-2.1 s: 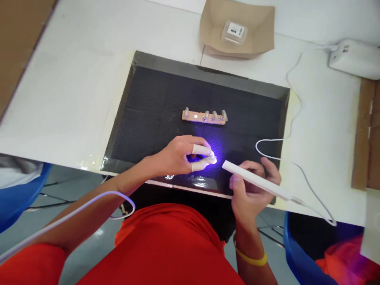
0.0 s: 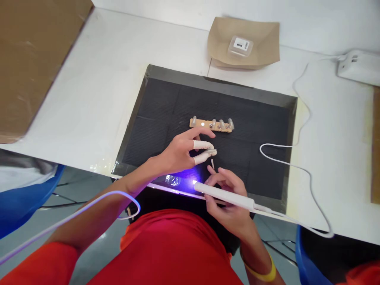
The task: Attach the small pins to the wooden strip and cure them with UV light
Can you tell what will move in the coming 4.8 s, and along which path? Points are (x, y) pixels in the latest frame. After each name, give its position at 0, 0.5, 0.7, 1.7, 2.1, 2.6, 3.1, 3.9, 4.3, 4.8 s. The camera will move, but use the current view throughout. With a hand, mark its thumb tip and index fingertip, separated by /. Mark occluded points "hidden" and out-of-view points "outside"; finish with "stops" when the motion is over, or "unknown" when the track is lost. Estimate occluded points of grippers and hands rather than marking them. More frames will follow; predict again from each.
white UV light pen: (224, 196) (249, 168) (257, 169) (256, 178) (256, 179) (257, 174) (227, 196) (238, 187) (258, 168) (260, 166)
small silver metal rod: (213, 164) (240, 146) (266, 134) stops
small pin stand with gray nail tip: (213, 152) (212, 150) (212, 150) (217, 156) (216, 158) (215, 159) (214, 152) (214, 150) (216, 160) (217, 167)
left hand: (212, 152)/(214, 152) (211, 150)/(213, 149) (211, 150)/(213, 150) (213, 155)/(215, 154) (214, 158)/(216, 157) (211, 159)/(215, 160) (210, 151)/(213, 149) (209, 150)/(212, 148) (214, 160)/(217, 161) (215, 168)/(218, 168)
right hand: (206, 191)/(219, 167) (228, 171)/(243, 146) (236, 167)/(256, 142) (231, 171)/(263, 154) (236, 167)/(262, 157) (235, 165)/(260, 154) (210, 176)/(224, 176) (218, 171)/(238, 167) (235, 162)/(260, 150) (234, 163)/(258, 145)

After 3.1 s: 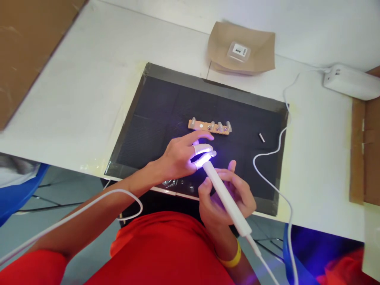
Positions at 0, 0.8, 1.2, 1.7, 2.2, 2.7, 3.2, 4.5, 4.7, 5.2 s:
white UV light pen: (226, 198) (236, 189) (256, 170) (257, 168) (256, 179) (231, 188) (239, 179) (245, 184) (243, 184) (256, 177)
small pin stand with gray nail tip: (213, 154) (213, 152) (215, 162) (215, 169) (214, 153) (211, 147) (210, 149) (208, 143) (205, 126) (205, 130)
left hand: (209, 153)/(211, 151) (208, 152)/(211, 150) (213, 162)/(216, 163) (213, 169)/(216, 170) (210, 153)/(213, 151) (207, 148)/(209, 146) (208, 150)/(207, 148) (205, 141)/(206, 141) (199, 129)/(202, 128) (204, 131)/(206, 129)
right hand: (208, 178)/(223, 178) (216, 173)/(237, 169) (234, 164)/(259, 153) (232, 165)/(256, 148) (228, 166)/(262, 154) (209, 170)/(227, 166) (216, 163)/(239, 157) (221, 168)/(250, 160) (219, 170)/(247, 161) (227, 164)/(263, 154)

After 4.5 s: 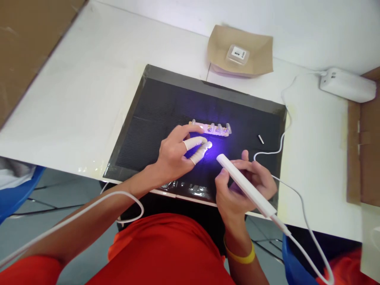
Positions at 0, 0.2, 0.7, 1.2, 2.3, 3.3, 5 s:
white UV light pen: (246, 186) (244, 186) (257, 179) (254, 165) (238, 186) (245, 183) (258, 181)
small pin stand with gray nail tip: (209, 145) (205, 128) (206, 131) (210, 155) (208, 148) (202, 126) (201, 127)
left hand: (206, 143)/(207, 142) (200, 131)/(203, 130) (204, 133)/(207, 131) (206, 155)/(205, 154) (202, 147)/(204, 149) (198, 124)/(199, 127) unknown
right hand: (221, 169)/(251, 162) (220, 171)/(249, 163) (228, 165)/(264, 156) (228, 163)/(255, 145) (214, 167)/(239, 156) (222, 171)/(250, 161) (239, 168)/(260, 163)

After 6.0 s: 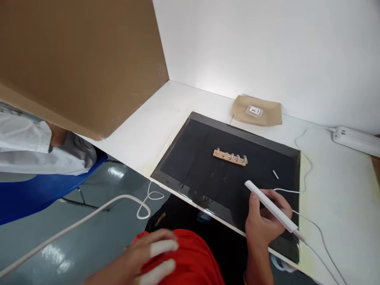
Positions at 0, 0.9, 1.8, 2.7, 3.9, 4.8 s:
white UV light pen: (271, 206) (272, 205) outside (296, 184) (283, 182) (285, 183)
small silver metal rod: (275, 174) (275, 174) (275, 174) (275, 174) (265, 175) (266, 173)
right hand: (252, 191)/(272, 191) (255, 191)/(271, 192) (361, 221)/(373, 226) (279, 177)/(284, 171) (271, 177)/(274, 172) (270, 178)/(274, 172)

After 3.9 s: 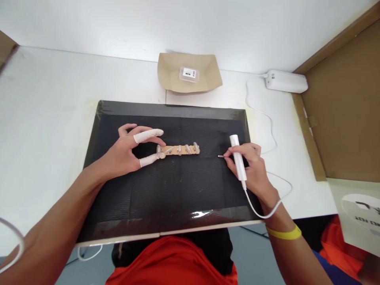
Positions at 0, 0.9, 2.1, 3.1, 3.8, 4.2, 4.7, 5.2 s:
white UV light pen: (238, 158) (240, 159) (265, 175) (251, 171) (238, 167) (238, 166) (236, 168) (239, 171)
left hand: (159, 153)/(163, 134) (164, 158)/(165, 140) (166, 155)/(162, 151) (219, 208)/(228, 207) (223, 220)/(230, 214) (227, 221)/(231, 212) stops
right hand: (228, 156)/(228, 152) (227, 157)/(228, 151) (255, 167)/(253, 157) (247, 160)/(237, 150) (228, 158)/(225, 157) (228, 158)/(225, 153) (227, 160)/(222, 154) (228, 162)/(223, 154)

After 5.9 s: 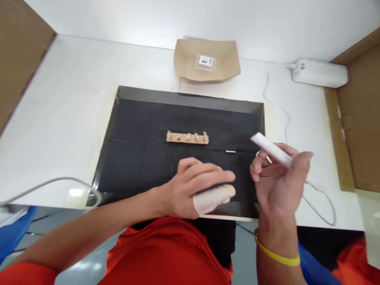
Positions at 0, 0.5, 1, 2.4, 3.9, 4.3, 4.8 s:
white UV light pen: (274, 151) (259, 171) (251, 177) (246, 174) (232, 202) (229, 206) (233, 201)
small pin stand with gray nail tip: (169, 135) (169, 135) (169, 135) (171, 136) (188, 186) stops
left hand: (219, 195)/(229, 190) (159, 147)/(157, 133) (105, 165)/(96, 147) (171, 138)/(172, 136) (187, 184)/(189, 185) (188, 188)/(188, 190) (187, 185)/(188, 181)
right hand: (308, 151)/(271, 148) (248, 169)/(255, 163) (235, 173)/(243, 166) (227, 172)/(242, 159) (205, 195)/(212, 197) (203, 198)/(209, 199) (209, 194)/(214, 192)

